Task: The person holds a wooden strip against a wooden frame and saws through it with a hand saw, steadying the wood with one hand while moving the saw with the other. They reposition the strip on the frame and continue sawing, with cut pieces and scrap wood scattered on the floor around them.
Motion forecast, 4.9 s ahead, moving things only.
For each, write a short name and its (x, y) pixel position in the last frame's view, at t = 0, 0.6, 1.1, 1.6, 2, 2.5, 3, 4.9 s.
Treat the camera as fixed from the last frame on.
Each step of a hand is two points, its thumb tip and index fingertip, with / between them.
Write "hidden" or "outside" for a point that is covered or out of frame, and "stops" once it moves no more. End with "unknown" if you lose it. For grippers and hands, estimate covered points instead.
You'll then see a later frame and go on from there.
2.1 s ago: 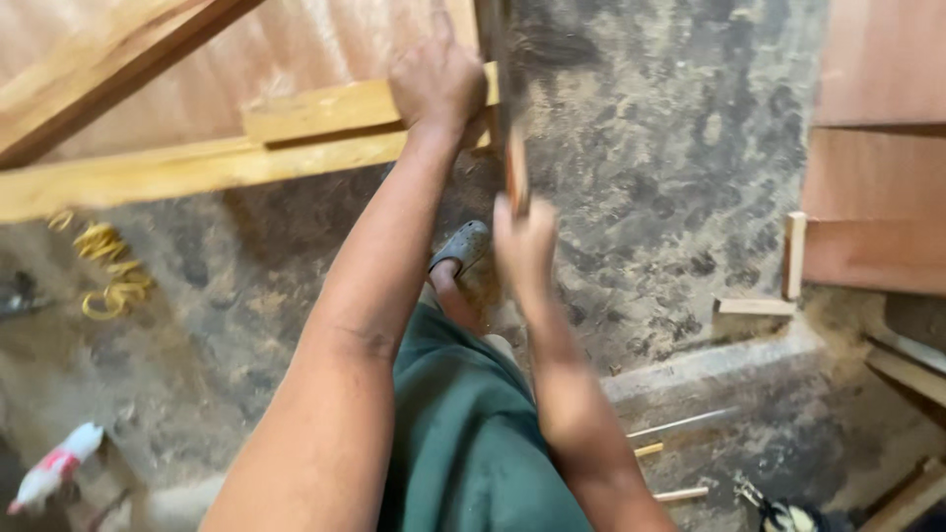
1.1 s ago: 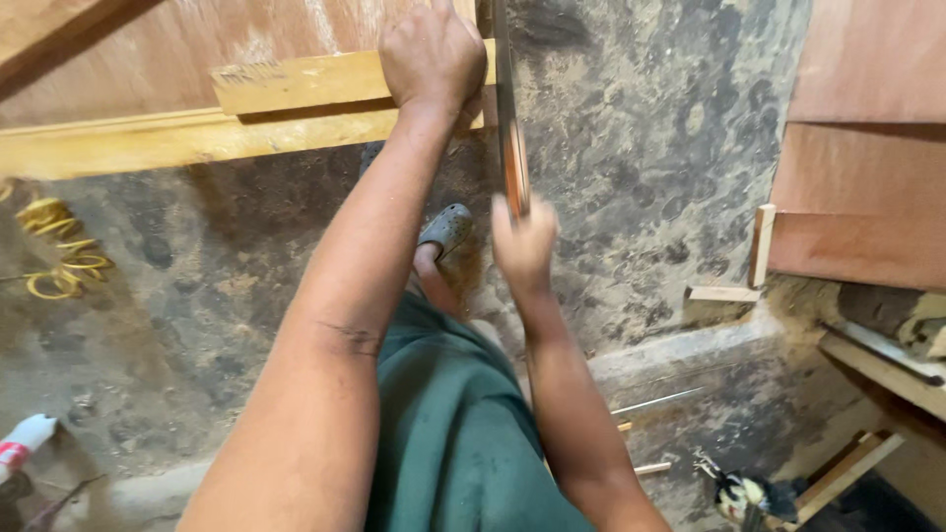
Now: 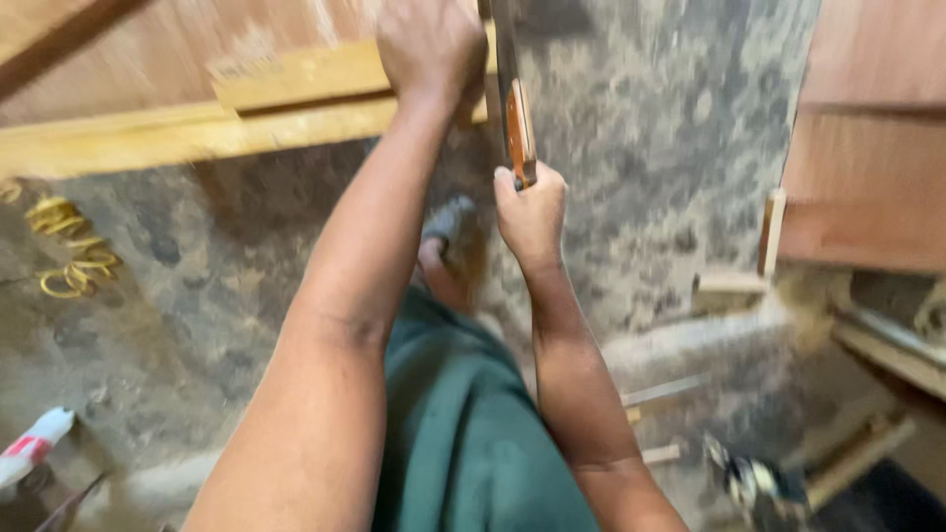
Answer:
hand saw with orange handle: (511, 74) (521, 141) (532, 129) (541, 147) (550, 199) (539, 170) (539, 194) (523, 182)
short yellow wooden strip: (352, 71) (363, 73) (373, 85) (383, 97) (387, 86) (380, 93) hidden (377, 117)
right hand: (503, 186)/(512, 199) (519, 266)/(530, 268) (517, 236)/(526, 248) (539, 264)/(547, 280) (553, 319)/(561, 324) (532, 276)/(539, 290) (538, 313)/(545, 327) (517, 285)/(525, 294)

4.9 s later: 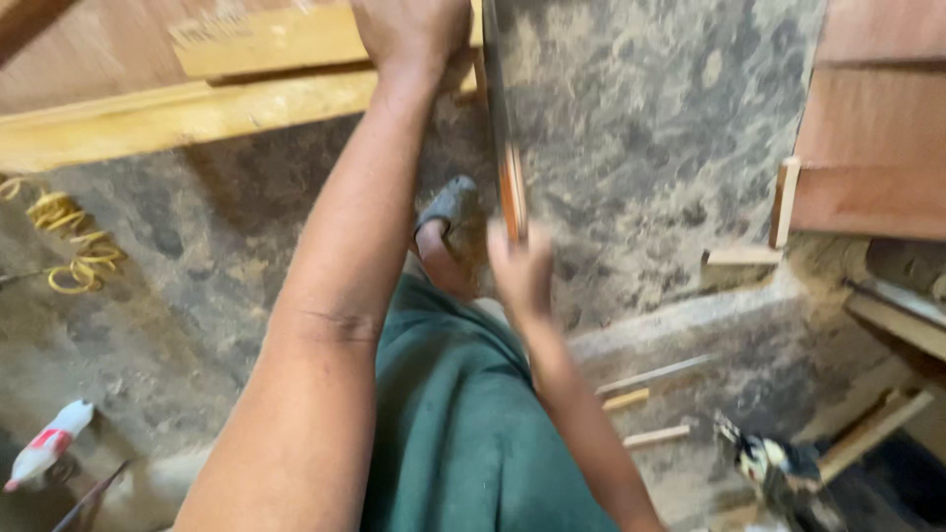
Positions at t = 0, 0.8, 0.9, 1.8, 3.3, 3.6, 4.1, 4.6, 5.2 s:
hand saw with orange handle: (500, 115) (494, 98) (497, 49) (499, 76) (493, 81) (496, 146) (490, 59) (507, 58) (518, 73)
short yellow wooden strip: (327, 38) (324, 17) (326, 19) (330, 20) (324, 21) (324, 24) (322, 27) (337, 64) (351, 74)
left hand: outside/(436, 4) outside outside outside outside outside outside outside outside
right hand: (497, 232)/(508, 243) (487, 219)/(500, 231) (487, 170)/(495, 187) (493, 196)/(501, 213) (488, 209)/(493, 224) (491, 278)/(500, 285) (481, 185)/(491, 198) (506, 195)/(516, 206) (519, 211)/(530, 220)

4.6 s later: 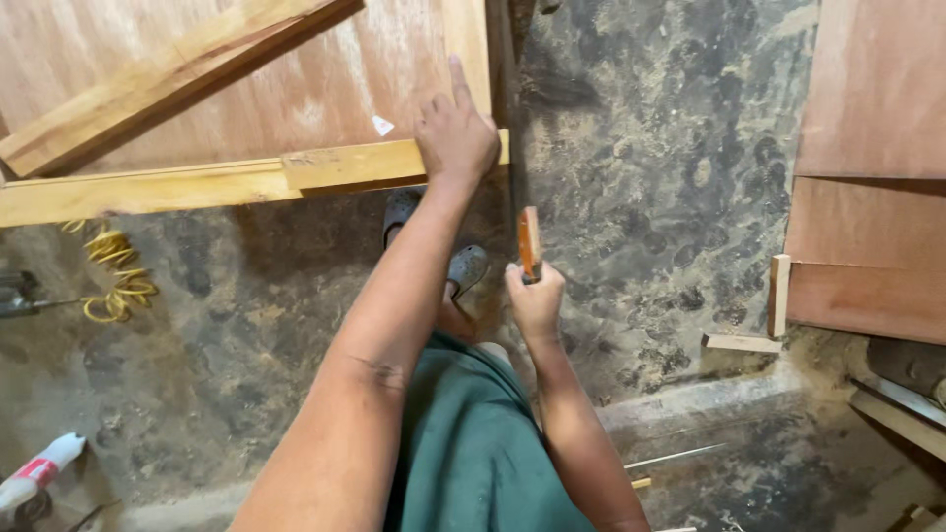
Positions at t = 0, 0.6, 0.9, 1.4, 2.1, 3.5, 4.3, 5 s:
hand saw with orange handle: (522, 166) (530, 177) (524, 258) (522, 250) (523, 188) (531, 263) (523, 196) (529, 193)
left hand: (475, 110)/(446, 46) (483, 118)/(458, 67) (475, 113)/(452, 60) (474, 115)/(455, 73) (476, 113)/(459, 78) (477, 107)/(468, 86) (478, 106)/(471, 100) (486, 112)/(476, 77)
right hand: (514, 265)/(521, 275) (523, 279)/(532, 288) (524, 359)/(529, 366) (522, 351)/(529, 352) (522, 280)/(530, 291) (536, 362)/(541, 372) (526, 293)/(530, 304) (518, 286)/(522, 303)

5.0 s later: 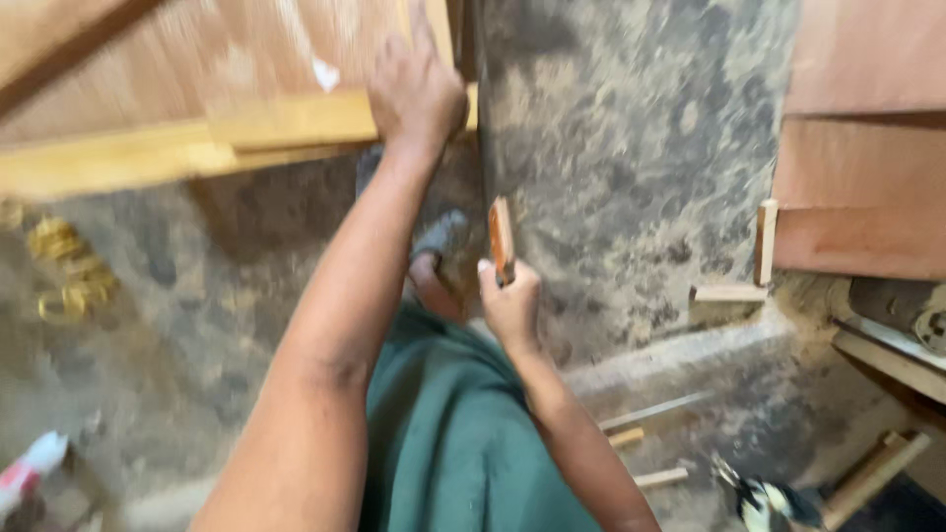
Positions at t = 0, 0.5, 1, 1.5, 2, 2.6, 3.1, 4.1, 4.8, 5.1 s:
hand saw with orange handle: (491, 155) (499, 214) (492, 162) (491, 158) (483, 125) (473, 153) (482, 157) (489, 170) (485, 115) (497, 206)
short yellow wooden strip: (343, 118) (342, 117) (342, 105) (340, 102) (332, 106) (327, 114) (339, 114) (331, 91) stops
left hand: (432, 58)/(417, 14) (430, 49)/(418, 23) (437, 66)/(422, 40) (433, 59)/(414, 2) (423, 29)/outside (415, 42)/outside (436, 9)/outside (423, 18)/outside stops
right hand: (485, 264)/(492, 281) (531, 332)/(522, 337) (516, 246)/(496, 280) (509, 248)/(491, 279) (506, 220)/(492, 241) (498, 250)/(491, 266) (509, 245)/(504, 266) (521, 287)/(511, 308) (512, 220)/(502, 249) (533, 322)/(521, 352)

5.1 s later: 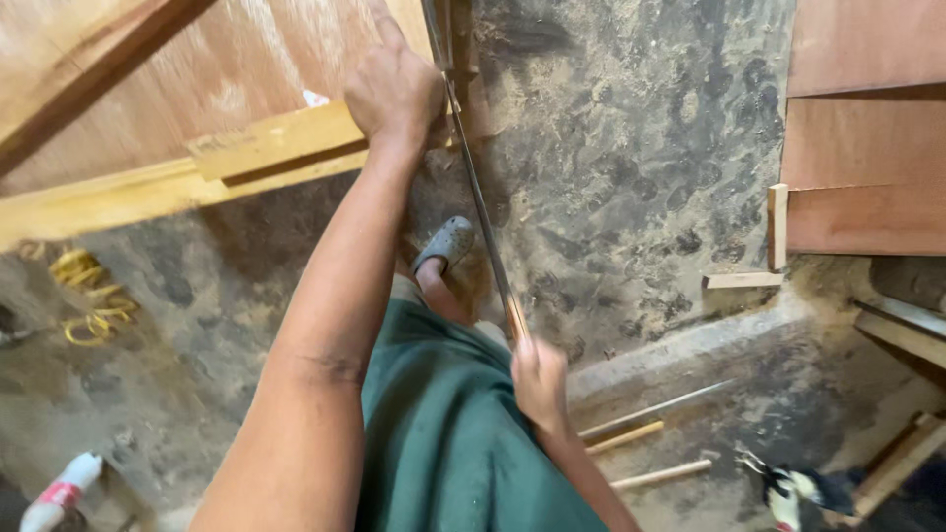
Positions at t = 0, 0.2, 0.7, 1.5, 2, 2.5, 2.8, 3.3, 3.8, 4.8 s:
hand saw with orange handle: (486, 225) (462, 126) (464, 125) (486, 216) (483, 225) (482, 241) (464, 185) (462, 189) (463, 186) (469, 212)
left hand: (406, 56)/outside (401, 52)/outside (398, 38)/outside (411, 35)/outside (399, 53)/outside (392, 53)/(360, 4) (388, 48)/(372, 24) (389, 57)/(380, 48) (387, 51)/(378, 47) (394, 62)/(385, 52)
right hand: (525, 334)/(517, 362) (492, 226)/(491, 247) (493, 218)/(488, 247) (515, 295)/(513, 315) (523, 343)/(520, 375) (521, 357)/(518, 385) (493, 304)/(493, 291) (494, 305)/(493, 291) (491, 307)/(491, 296) (501, 321)/(499, 314)

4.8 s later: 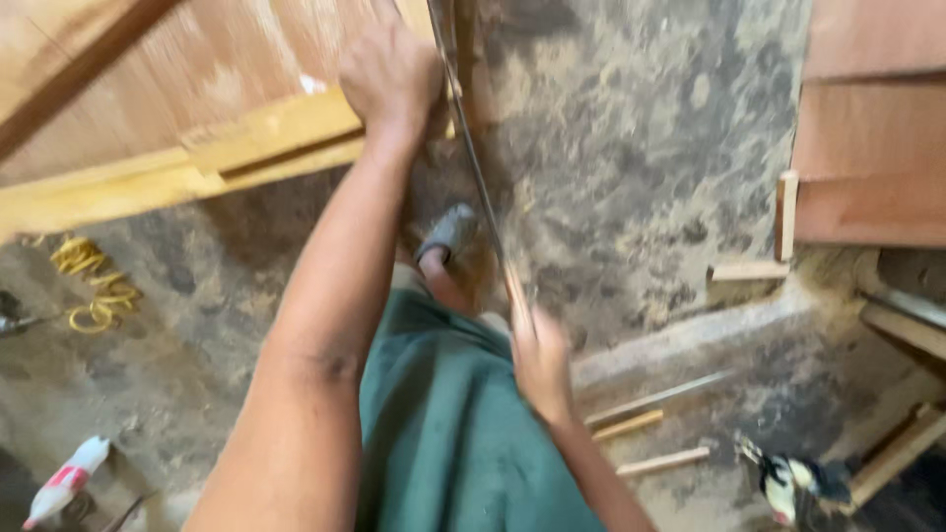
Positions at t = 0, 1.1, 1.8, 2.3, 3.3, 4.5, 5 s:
hand saw with orange handle: (483, 199) (495, 241) (462, 112) (464, 113) (463, 156) (470, 212) (465, 218)
left hand: (405, 41)/(395, 30) (411, 32)/outside (404, 16)/outside (396, 15)/outside (388, 29)/outside (384, 35)/outside (378, 33)/outside
right hand: (516, 313)/(514, 305) (529, 358)/(528, 377) (501, 226)/(499, 248) (498, 216)/(500, 236) (493, 250)/(495, 272) (509, 322)/(510, 340) (497, 331)/(501, 350)

